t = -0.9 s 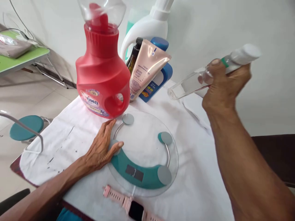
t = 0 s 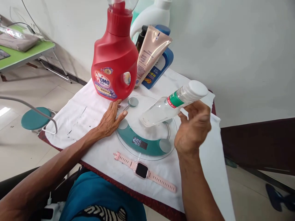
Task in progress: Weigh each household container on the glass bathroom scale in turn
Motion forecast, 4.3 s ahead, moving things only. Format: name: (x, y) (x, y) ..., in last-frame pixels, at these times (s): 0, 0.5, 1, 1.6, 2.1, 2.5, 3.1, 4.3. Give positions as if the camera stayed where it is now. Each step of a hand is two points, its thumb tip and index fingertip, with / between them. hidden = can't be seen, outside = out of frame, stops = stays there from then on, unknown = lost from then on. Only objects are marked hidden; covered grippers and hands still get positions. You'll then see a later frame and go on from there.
clear glass bottle with white cap: (170, 106) (170, 106) (170, 106) (170, 106) (179, 94) (165, 68) (155, 78) (158, 75)
blue plastic bottle: (159, 66) (159, 66) (159, 66) (159, 66) (159, 66) (159, 66) (159, 66) (164, 43)
right hand: (199, 111)/(185, 105) (208, 128)/(185, 128) (199, 125)/(181, 128) (185, 110)/(189, 99) (189, 74)/(183, 81) (170, 47)/(173, 56) (157, 60)/(162, 66) (158, 54)/(163, 57)

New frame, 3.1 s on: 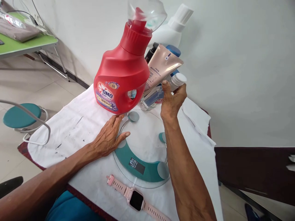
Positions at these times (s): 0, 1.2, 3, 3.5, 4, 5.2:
blue plastic bottle: (172, 55) (173, 61) (183, 129) stops
right hand: (165, 80)/(169, 85) (166, 72)/(170, 76) (191, 110)/(193, 110) unknown

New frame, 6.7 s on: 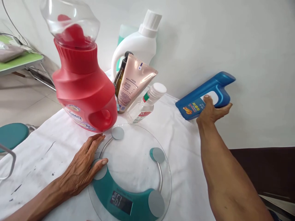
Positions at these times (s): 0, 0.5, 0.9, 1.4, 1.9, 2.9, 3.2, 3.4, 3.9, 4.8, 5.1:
blue plastic bottle: (204, 98) (209, 95) stops
white detergent jug: (136, 49) (136, 49) (136, 49) (139, 49) (157, 68) (261, 175) (229, 185) (212, 181) (193, 158) stops
right hand: (202, 97)/(218, 101) (196, 105)/(217, 104) (155, 59)/(158, 62) (131, 63)/(136, 61) unknown

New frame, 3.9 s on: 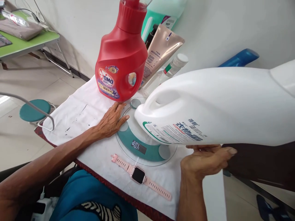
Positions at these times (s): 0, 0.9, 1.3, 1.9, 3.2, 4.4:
white detergent jug: (212, 107) (212, 107) (212, 107) (215, 106) outside (240, 87)
right hand: (237, 147)/(199, 145) (198, 140)/(179, 150) (199, 140)/(179, 149) (214, 144)/(203, 126) (257, 86)/outside (178, 59)/(180, 60)

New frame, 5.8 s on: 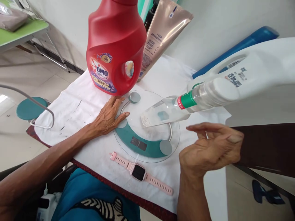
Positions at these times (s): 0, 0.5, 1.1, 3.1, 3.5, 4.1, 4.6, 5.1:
clear glass bottle with white cap: (180, 106) (180, 106) (180, 106) hidden (210, 54) stops
pink-gold cosmetic tube: (162, 34) (162, 34) (162, 34) (162, 34) (162, 34) (181, 58) (206, 93) (215, 107)
right hand: (239, 133)/(206, 127) (214, 135)/(189, 139) (209, 132)/(186, 139) unknown

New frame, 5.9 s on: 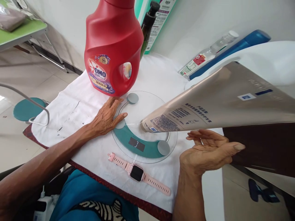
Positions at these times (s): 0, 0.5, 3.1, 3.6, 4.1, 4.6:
right hand: (240, 142)/(200, 133) (232, 138)/(194, 131) unknown

